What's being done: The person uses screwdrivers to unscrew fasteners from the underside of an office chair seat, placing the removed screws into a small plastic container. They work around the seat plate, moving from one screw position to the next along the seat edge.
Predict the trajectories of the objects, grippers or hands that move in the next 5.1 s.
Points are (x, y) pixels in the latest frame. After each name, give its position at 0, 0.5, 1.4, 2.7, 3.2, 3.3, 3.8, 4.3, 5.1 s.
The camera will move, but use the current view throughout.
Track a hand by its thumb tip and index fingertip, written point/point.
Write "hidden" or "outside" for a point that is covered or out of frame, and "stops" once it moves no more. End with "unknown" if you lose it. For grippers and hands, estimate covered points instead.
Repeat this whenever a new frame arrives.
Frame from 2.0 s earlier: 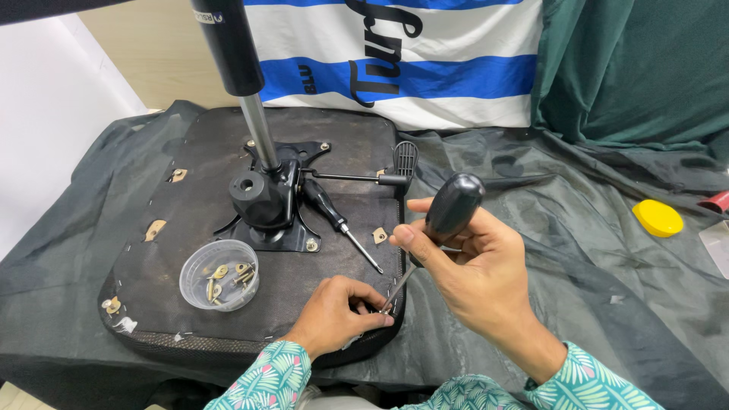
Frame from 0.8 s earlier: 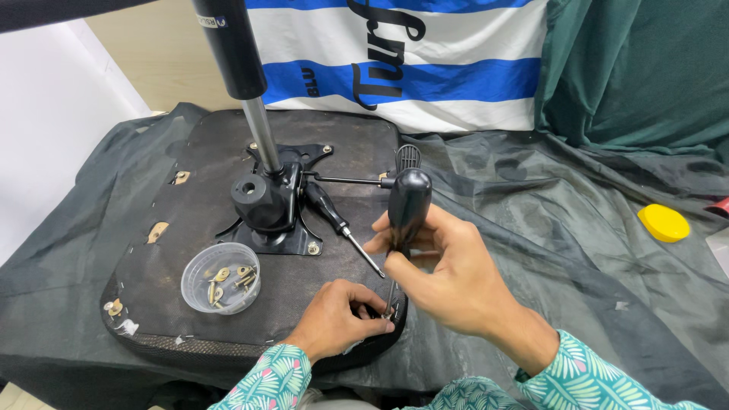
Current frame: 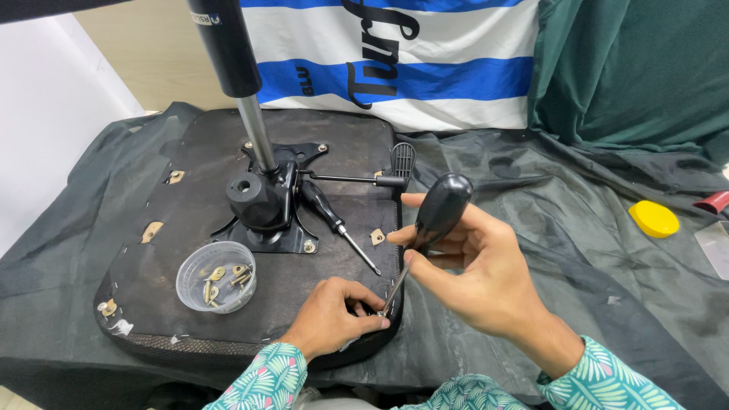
black-handled flathead screwdriver: (427, 232) (414, 241) (405, 292) (395, 261) (348, 257) (354, 258) (323, 252) (325, 254) (348, 247)
black-handled Phillips screwdriver: (336, 223) (336, 223) (336, 223) (336, 223) (336, 223) (336, 223) (336, 223) (320, 207) (372, 215)
left hand: (384, 326)/(379, 309) (383, 317)/(384, 309) (381, 314)/(381, 309) (373, 276)/(369, 268) (341, 239)/(358, 252) (344, 236)/(360, 247) (315, 232)/(334, 245) (317, 235)/(331, 245) (358, 249)/(338, 232)
right hand: (411, 261)/(408, 205) (391, 265)/(400, 252) (383, 328)/(392, 318) (393, 272)/(368, 240) (344, 232)/(339, 231) (353, 215)/(354, 223) (321, 236)/(343, 211) (315, 218)/(332, 207) (361, 218)/(368, 208)

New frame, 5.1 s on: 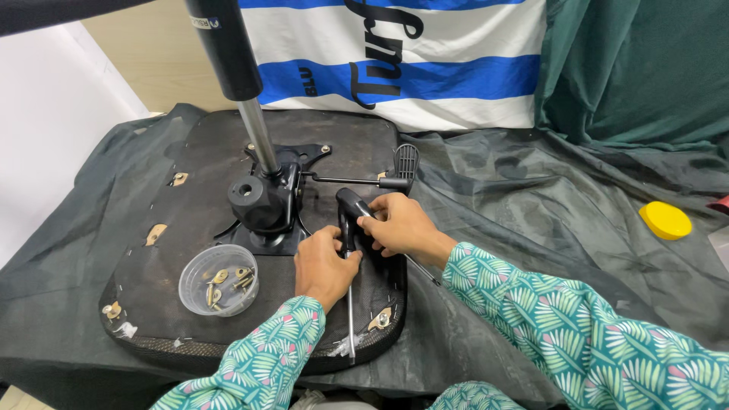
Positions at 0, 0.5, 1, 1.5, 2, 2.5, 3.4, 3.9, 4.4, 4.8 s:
black-handled Phillips screwdriver: (369, 221) (377, 212) (388, 215) (395, 237) (384, 245) (371, 261) (390, 266) (375, 267) (372, 262) (384, 249)
left hand: (359, 252)/(339, 235) (365, 263)/(361, 233) (406, 316)/(402, 308) (403, 327)/(399, 313) (388, 329)/(378, 318) (383, 326)/(375, 319) (386, 326)/(377, 315) (386, 331)/(379, 318) (387, 324)/(396, 272) (387, 328)/(386, 316)
right hand: (361, 221)/(369, 211) (373, 230)/(375, 203) (383, 241)/(394, 202) (392, 262)/(407, 222) (379, 270)/(386, 234) (372, 283)/(379, 250) (389, 289)/(386, 260) (372, 303)/(376, 282) (375, 295)/(362, 278) (371, 278)/(374, 271)

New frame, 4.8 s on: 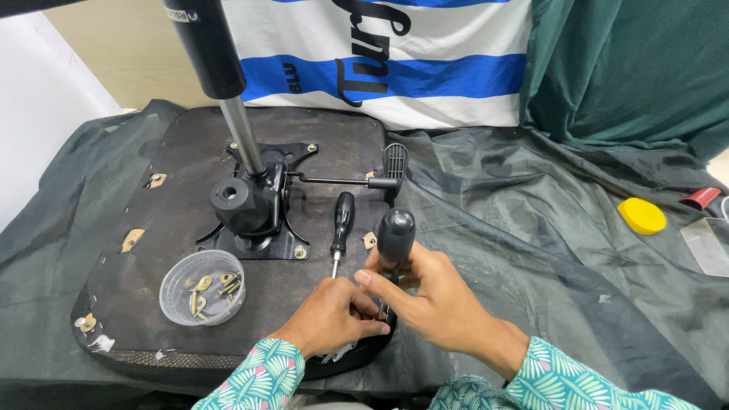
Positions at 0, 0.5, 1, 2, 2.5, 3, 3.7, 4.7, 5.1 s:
black-handled Phillips screwdriver: (391, 261) (388, 276) (395, 270) (403, 257) (390, 295) (395, 294) (396, 295) (392, 289) (394, 255)
left hand: (381, 330)/(379, 317) (382, 334)/(377, 320) (381, 332)/(380, 318) (375, 325)/(372, 317) (374, 326)/(386, 319) (382, 314)/(370, 314) (378, 328)/(379, 318) (382, 316)/(366, 320) (379, 328)/(381, 316)
right hand: (366, 281)/(368, 274) (376, 299)/(377, 272) (387, 295)/(369, 260) (391, 279)/(395, 267) (382, 340)/(385, 316) (379, 335)/(380, 315) (374, 330)/(384, 314) (381, 335)/(387, 306) (385, 270)/(380, 269)

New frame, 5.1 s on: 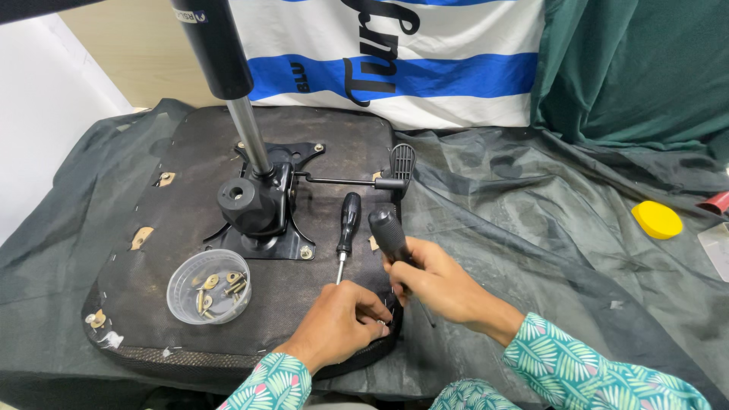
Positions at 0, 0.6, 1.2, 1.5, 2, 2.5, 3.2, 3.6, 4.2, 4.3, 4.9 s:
black-handled Phillips screwdriver: (400, 256) (389, 247) (378, 267) (372, 281) (370, 274) (387, 281) (385, 269) (383, 268) (364, 281) (368, 281) (389, 261)
right hand: (391, 271)/(386, 270) (374, 274)/(369, 262) (365, 291)/(358, 286) (357, 304)/(358, 304) (371, 300)/(359, 277) (363, 305)/(372, 291) (377, 295)/(369, 283) (377, 297)/(368, 262) (355, 303)/(355, 279) (355, 303)/(364, 281) (371, 282)/(365, 263)

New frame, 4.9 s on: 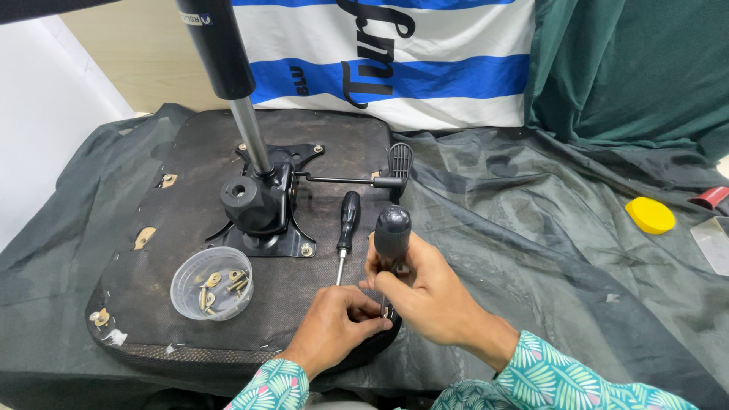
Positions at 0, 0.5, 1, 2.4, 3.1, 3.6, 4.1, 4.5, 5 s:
black-handled Phillips screwdriver: (390, 257) (397, 290) (400, 295) (399, 243) (383, 274) (387, 272) (411, 260) (418, 263) (396, 303)
right hand: (373, 278)/(366, 259) (390, 305)/(390, 296) (394, 317)/(397, 308) (375, 257)/(376, 247) (369, 295)/(371, 269) (367, 297)/(365, 276) (399, 277)/(380, 243) (405, 284)/(403, 273) (381, 331)/(373, 303)

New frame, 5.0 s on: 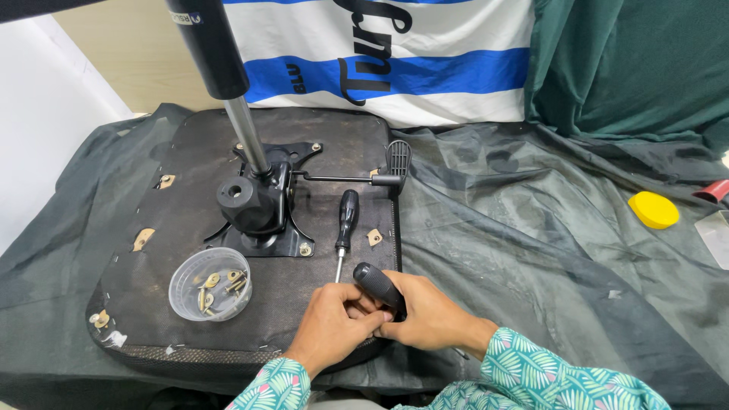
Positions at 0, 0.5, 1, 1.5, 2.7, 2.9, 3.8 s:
black-handled Phillips screwdriver: (394, 301) (397, 300) (397, 302) (412, 226) (382, 261) (378, 265) (409, 246)
right hand: (378, 329)/(371, 302) (384, 327)/(372, 303) (389, 327)/(375, 305) (398, 237)/(394, 226) (365, 286)/(362, 254) (375, 290)/(355, 248) (391, 264)/(382, 258)

